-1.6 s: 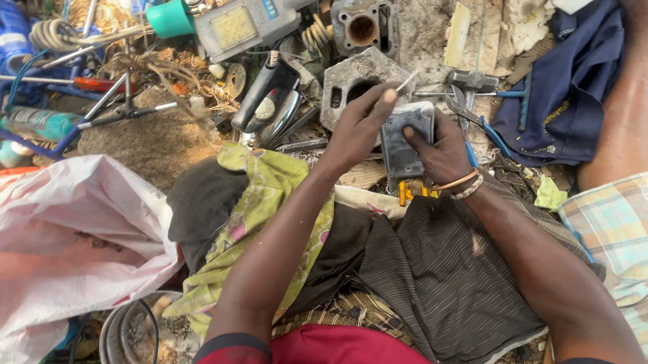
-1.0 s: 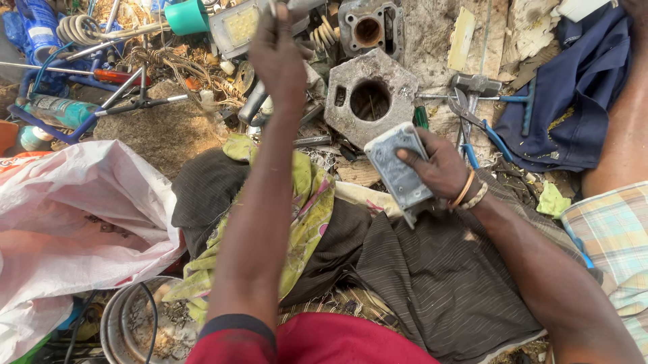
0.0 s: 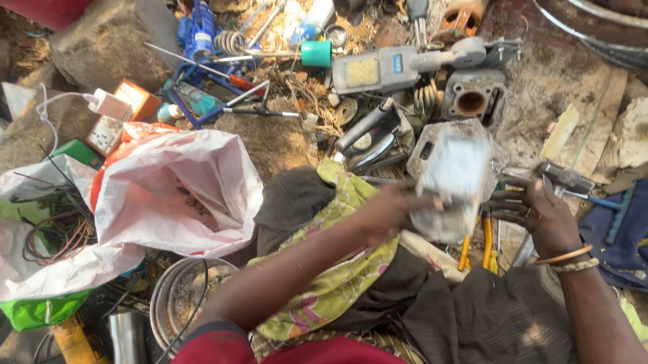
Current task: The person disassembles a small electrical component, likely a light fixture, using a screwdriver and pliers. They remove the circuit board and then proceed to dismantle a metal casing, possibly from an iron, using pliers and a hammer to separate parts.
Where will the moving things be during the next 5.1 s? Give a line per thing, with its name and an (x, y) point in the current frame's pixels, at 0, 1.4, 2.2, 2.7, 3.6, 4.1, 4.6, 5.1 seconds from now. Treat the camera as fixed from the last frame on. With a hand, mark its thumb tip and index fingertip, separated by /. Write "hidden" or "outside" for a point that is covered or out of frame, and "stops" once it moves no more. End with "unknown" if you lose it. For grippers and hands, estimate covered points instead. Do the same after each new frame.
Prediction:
clothes iron body with chrome cover: (372, 136) (372, 136) (372, 136) (372, 136) (417, 124) (396, 93) (425, 156) (418, 152)
blue-handled metal snips: (557, 222) (557, 222) (557, 222) (557, 222) (557, 222) (557, 222) (557, 222) (604, 234)
pale yellow square plate: (560, 131) (560, 131) (560, 131) (560, 131) (560, 131) (591, 138) (535, 127) (535, 127)

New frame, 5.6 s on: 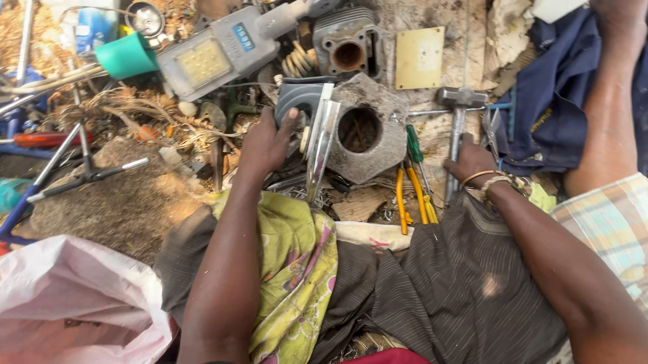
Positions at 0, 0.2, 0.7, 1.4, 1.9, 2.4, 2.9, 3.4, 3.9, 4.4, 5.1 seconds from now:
clothes iron body with chrome cover: (311, 127) (317, 126) (336, 118) (342, 109) (349, 117) (345, 113) (344, 112) (352, 110) (346, 109) stops
steel hammer: (459, 121) (467, 117) (551, 61) (504, 210) (512, 94) (408, 93) (380, 131) (612, 189) (643, 102) (556, 139) hidden
left hand: (296, 111)/(278, 121) (301, 110)/(283, 121) (313, 106)/(303, 121) (313, 95)/(310, 106) (320, 98)/(316, 112) (312, 97)/(313, 111) (315, 98)/(313, 105) (317, 94)/(314, 103) (313, 92)/(312, 103) (309, 90)/(306, 99) (311, 91)/(308, 98)
right hand: (445, 162)/(467, 137) (456, 141)/(462, 135) (506, 113)/(521, 109) (547, 153)/(529, 142) (462, 151)/(475, 152) (402, 150)/(414, 152) (395, 154)/(408, 148) (460, 127)/(479, 125) outside (574, 119)/(590, 104) outside

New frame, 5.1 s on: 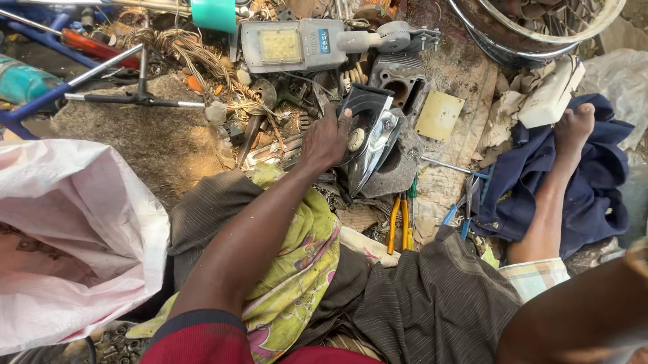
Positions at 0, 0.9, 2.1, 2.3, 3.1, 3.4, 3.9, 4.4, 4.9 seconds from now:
clothes iron body with chrome cover: (368, 134) (368, 132) (367, 136) (367, 138) (345, 129) (337, 129) (332, 128) (334, 134) (343, 129)
steel hammer: hidden (409, 155) (597, 223) (429, 149) (466, 166) (462, 172) (461, 180) stops
blue-handled metal snips: (464, 205) (464, 205) (464, 205) (464, 205) (464, 205) (464, 205) (464, 205) (451, 210) (474, 208)
left hand: (353, 109)/(341, 114) (352, 111)/(342, 114) (348, 110)/(337, 119) (344, 109)/(332, 119) (353, 158)/(331, 99) (336, 155)/(319, 95) (329, 152)/(321, 96) (342, 158)/(319, 96) (343, 155)/(326, 92)
right hand: (626, 209)/(638, 195) (410, 181)/(421, 178) (493, 174)/(503, 174) (401, 200)/(408, 203) (437, 183)/(439, 186) (449, 191)/(458, 190) (405, 204)/(414, 197) (452, 225)/(462, 211) (486, 201)/(491, 195)

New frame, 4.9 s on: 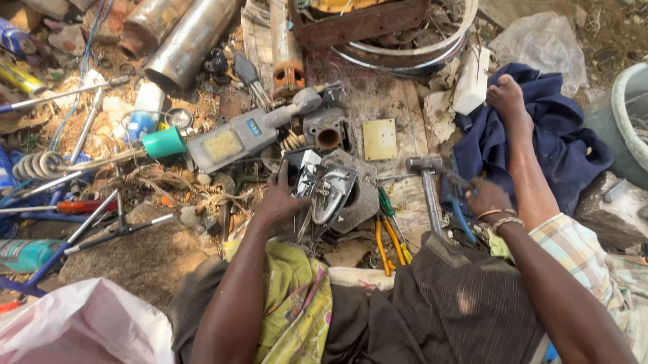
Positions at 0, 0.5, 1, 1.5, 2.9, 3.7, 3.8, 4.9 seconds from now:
clothes iron body with chrome cover: (306, 182) (311, 170) (322, 158) (324, 166) (323, 166) (335, 176) (335, 175) (321, 168)
blue-handled metal snips: (456, 200) (410, 219) (366, 240) (364, 239) (363, 241) (394, 202) (392, 200) (397, 195)
left hand: (314, 204)/(281, 159) (312, 200)/(286, 145) (319, 198)/(288, 136) (322, 203)/(293, 142) (320, 201)/(291, 141) (324, 215)/(306, 148) (324, 216)/(307, 148) (317, 192)/(286, 140)
right hand: (464, 189)/(467, 182) (404, 257)/(393, 212) (374, 262)/(356, 243) (373, 262)/(354, 249) (356, 271)/(355, 245) (419, 230)/(407, 186) (420, 228)/(406, 184) (425, 219)/(404, 182)

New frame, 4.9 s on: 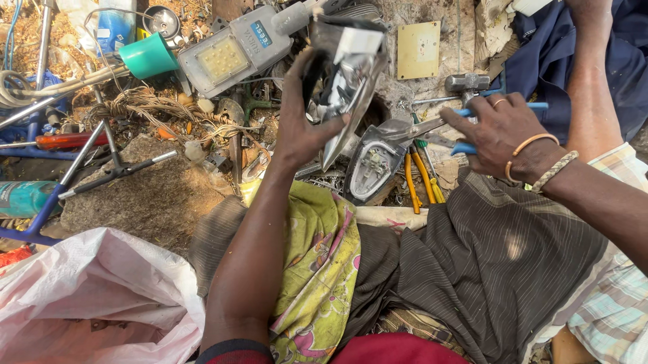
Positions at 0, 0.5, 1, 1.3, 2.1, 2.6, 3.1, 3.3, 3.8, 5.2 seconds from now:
clothes iron body with chrome cover: (346, 89) (349, 89) (367, 110) (413, 117) (73, 351) stops
iron soleplate: (374, 166) (374, 166) (374, 166) (374, 166) (374, 166) (374, 166) (383, 173) (385, 167) (356, 127) (365, 140)
blue-handled metal snips: (437, 124) (441, 124) (433, 140) (433, 140) (433, 140) (435, 136) (432, 134) (441, 135) (431, 136) (431, 136)
left hand: (346, 122)/(306, 51) (335, 110)/(314, 53) (348, 127)/(339, 74) (372, 123)/(361, 100) outside (313, 195)/(294, 170) (346, 173)/(335, 162) (341, 158)/(337, 157) (321, 137)/(309, 127) (486, 360)/(512, 349)
right hand: (467, 153)/(447, 108) (430, 140)/(451, 102) (374, 140)/(373, 117) (419, 153)/(412, 133) (134, 346)/(116, 318) (452, 141)/(447, 135) (455, 144)/(451, 138) (480, 138)/(478, 132) (478, 104)/(480, 98) outside

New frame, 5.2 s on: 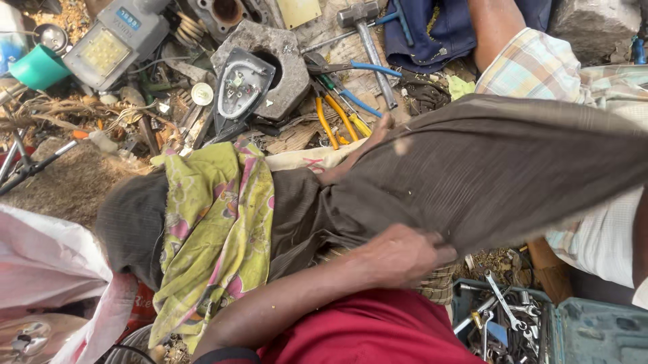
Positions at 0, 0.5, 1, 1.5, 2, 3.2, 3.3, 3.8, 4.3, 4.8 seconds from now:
iron soleplate: (243, 85) (243, 85) (247, 86) (251, 85) (256, 88) (265, 84) (265, 83) (266, 82) (270, 87) (270, 87)
yellow-handled screwdriver: (359, 123) (359, 123) (366, 130) (391, 47) (341, 70) (350, 59) (348, 58) (332, 63) (346, 94) (349, 80)
left hand: (427, 269)/(451, 252) (368, 205)/(365, 192) (221, 100)/(208, 93) (263, 130)/(221, 82) (267, 127)/(228, 83) (276, 116)/(236, 87) (276, 115)/(236, 87) (276, 112)/(239, 90) (280, 118)/(242, 86) (282, 119)/(241, 84)
right hand: (575, 124)/(593, 129) (377, 106)/(381, 102) (362, 131)/(364, 118) (396, 54)/(400, 50) (346, 79)/(349, 65) (363, 65)/(362, 51) (362, 64)/(361, 52) (354, 75)/(347, 59) (359, 111)/(354, 93) (355, 89)/(353, 77)

